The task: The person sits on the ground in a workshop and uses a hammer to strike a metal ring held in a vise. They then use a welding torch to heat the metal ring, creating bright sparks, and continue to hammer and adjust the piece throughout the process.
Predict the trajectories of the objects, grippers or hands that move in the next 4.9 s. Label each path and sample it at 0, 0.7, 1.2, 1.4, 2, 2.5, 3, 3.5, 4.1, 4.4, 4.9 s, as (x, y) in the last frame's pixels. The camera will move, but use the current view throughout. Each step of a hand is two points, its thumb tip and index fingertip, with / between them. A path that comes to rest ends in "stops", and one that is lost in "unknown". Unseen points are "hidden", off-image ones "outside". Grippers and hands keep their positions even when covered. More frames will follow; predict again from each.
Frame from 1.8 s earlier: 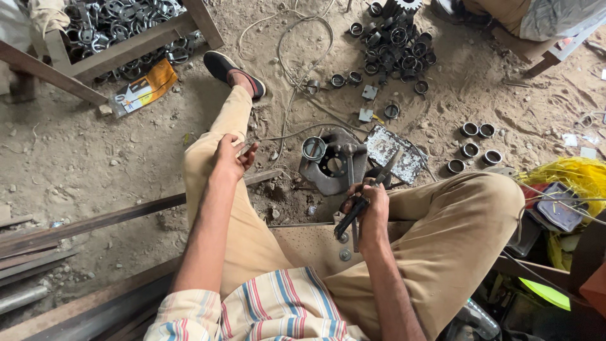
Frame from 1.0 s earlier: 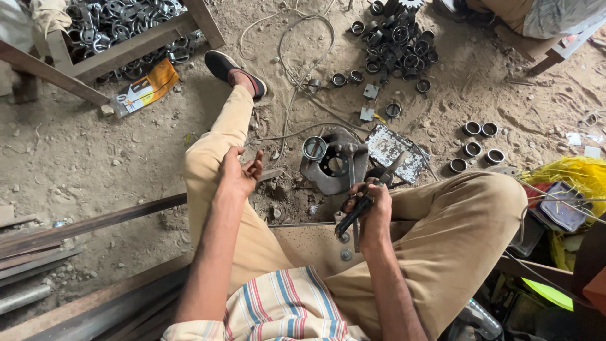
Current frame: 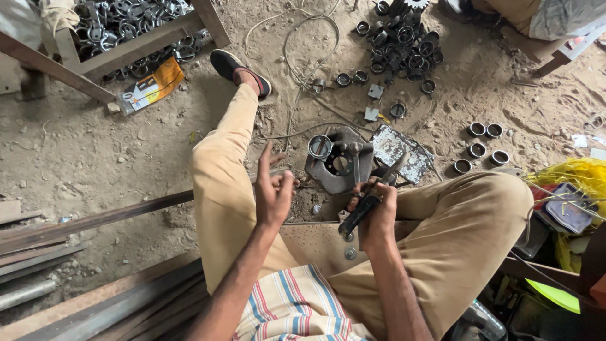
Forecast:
black-handled pliers: (375, 193) (374, 193) (373, 192) (373, 192) (367, 189) (315, 188) (298, 190) (301, 188) (278, 185) (280, 183) (298, 192)
left hand: (288, 173)/(270, 142) (300, 182)/(294, 144) (304, 185)/(304, 148) (304, 186)/(302, 147) (318, 186)/(309, 158) (326, 214)/(312, 190) (300, 208)/(288, 187) (293, 213)/(290, 192) (286, 208)/(286, 187) (281, 202)/(277, 184) (291, 218)/(289, 197)
right hand: (382, 184)/(371, 184) (372, 191)/(364, 167) (371, 190)/(362, 166) (371, 190)/(362, 166) (369, 186)/(363, 167) (334, 197)/(323, 179) (322, 207)/(311, 188) (353, 192)/(339, 173) (368, 188)/(356, 167) stops

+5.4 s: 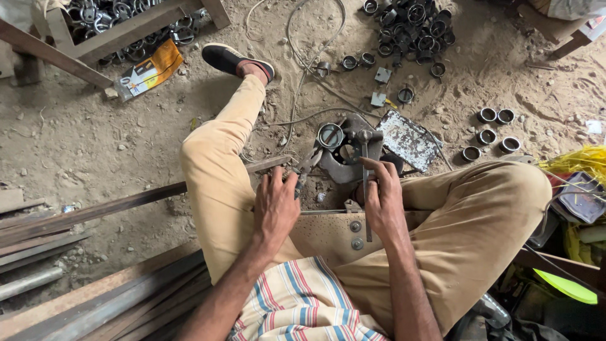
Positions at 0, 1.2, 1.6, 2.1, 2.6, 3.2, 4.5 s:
black-handled pliers: (301, 178) (285, 173) (290, 176) (263, 160) (291, 167) (291, 178) (292, 161)
metal-handled hammer: (365, 164) (344, 156) (347, 155) (348, 155) (350, 172) (347, 169) (345, 173)
metal ring with square plate: (329, 135) (318, 135) (309, 135) (291, 142) (291, 142) (291, 142) (293, 136)
left hand: (294, 197)/(291, 179) (268, 195)/(271, 164) (271, 190)/(279, 166) (276, 165)/(256, 154) (291, 152)/(291, 154) (300, 168)/(280, 163) (301, 157)/(291, 158)
right hand: (375, 181)/(365, 160) (351, 171)/(349, 165) (352, 170)/(352, 164) (346, 172)/(351, 164) (351, 194)/(378, 164) (347, 192)/(374, 163) (345, 198)/(371, 167)

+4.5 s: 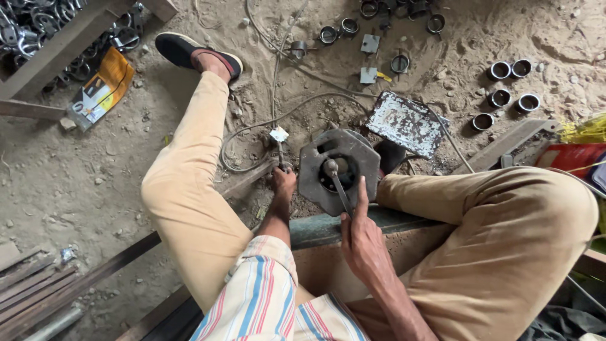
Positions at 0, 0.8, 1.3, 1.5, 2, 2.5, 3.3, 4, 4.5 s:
black-handled pliers: (282, 163) (256, 131) (297, 184) (292, 197) (301, 193) (300, 190) (292, 192) (287, 194) (285, 201)
metal-handled hammer: (340, 190) (361, 166) (362, 171) (362, 180) (339, 169) (343, 176) (370, 166) (360, 168) (359, 170)
metal ring with square plate: (278, 135) (246, 78) (317, 132) (310, 145) (321, 146) (319, 145) (307, 139) (303, 143) (300, 142)
left hand: (292, 158)/(281, 159) (269, 137)/(261, 138) (305, 204)/(299, 202) (301, 214)/(295, 206) (307, 214)/(302, 202) (306, 210)/(299, 192) (299, 208)/(289, 192) (297, 209)/(294, 199) (295, 212)/(291, 206)
right hand: (345, 216)/(369, 179) (359, 188)/(366, 165) (365, 194)/(365, 187) (366, 204)/(372, 176) (350, 192)/(344, 163) (352, 198)/(352, 170) (369, 187)/(373, 162) (361, 189)/(367, 164) (358, 189)/(365, 166)

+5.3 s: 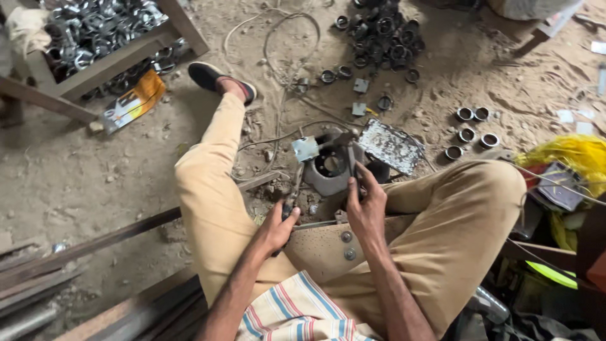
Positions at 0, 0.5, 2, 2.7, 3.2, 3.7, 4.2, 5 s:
black-handled pliers: (291, 201) (297, 199) (295, 183) (266, 175) (278, 177) (279, 177) (276, 183) (288, 175)
metal-handled hammer: (352, 162) (352, 162) (362, 167) (316, 196) (316, 198) (315, 202) (324, 185) (328, 172)
metal ring with square plate: (305, 149) (307, 148) (289, 134) (245, 134) (265, 133) (281, 132) (260, 138) (299, 143)
left hand: (296, 210)/(290, 202) (300, 211)/(291, 200) (310, 195)/(308, 197) (274, 175)/(282, 172) (293, 188)/(301, 183) (301, 199)/(298, 190) (297, 182)/(296, 183) (298, 191)/(298, 194)
right hand: (353, 180)/(356, 163) (352, 177)/(356, 159) (349, 177)/(350, 181) (311, 200)/(307, 201) (313, 208)/(305, 194) (303, 223)/(303, 209) (300, 217)/(313, 193) (336, 190)/(332, 167)

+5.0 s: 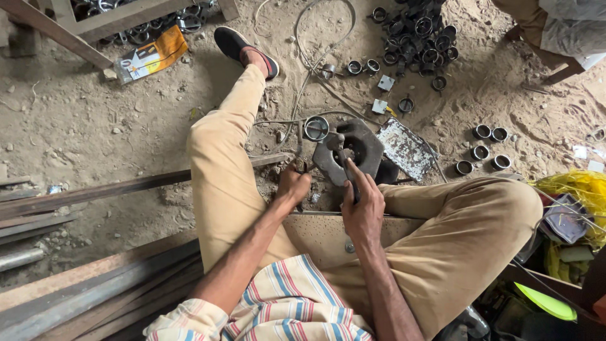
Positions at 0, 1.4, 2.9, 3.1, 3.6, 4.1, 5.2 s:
black-handled pliers: (299, 159) (302, 164) (273, 158) (272, 158) (275, 157) (274, 156) (280, 154)
metal-handled hammer: (345, 163) (355, 155) (344, 155) (338, 153) (342, 152) (348, 151) (341, 156)
metal ring with square plate: (316, 129) (316, 127) (307, 141) (305, 139) (308, 137) (305, 136) (311, 136)
left hand: (306, 178)/(306, 180) (312, 180)/(311, 180) (268, 177)/(267, 162) (269, 174)/(271, 159) (270, 173)/(271, 163) (271, 172)/(271, 166) (276, 170)/(270, 153)

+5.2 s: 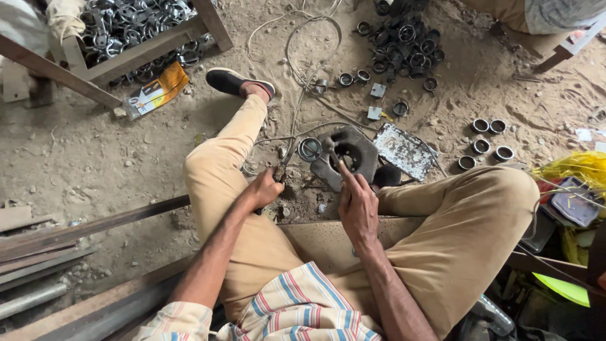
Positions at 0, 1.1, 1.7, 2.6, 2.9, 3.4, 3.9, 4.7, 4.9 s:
black-handled pliers: (282, 169) (290, 173) (290, 178) (298, 173) stops
metal-handled hammer: (338, 163) (343, 161) (343, 157) (359, 155) (340, 163) (339, 165) stops
metal ring with square plate: (310, 149) (323, 165) (323, 166) (325, 153) stops
left hand: (279, 185)/(273, 169) (282, 191)/(286, 170) (284, 194)/(287, 173) (295, 192)/(293, 188) (300, 194)/(297, 199) (303, 192)/(292, 183) (303, 191)/(294, 188) (301, 193)/(297, 190) (300, 194)/(297, 195)
right hand: (347, 184)/(343, 160) (352, 181)/(350, 157) (355, 180)/(350, 157) (365, 174)/(365, 151) (353, 183)/(345, 159) (352, 187)/(344, 161) (352, 184)/(347, 160) (350, 188)/(343, 162) (348, 188)/(341, 164)

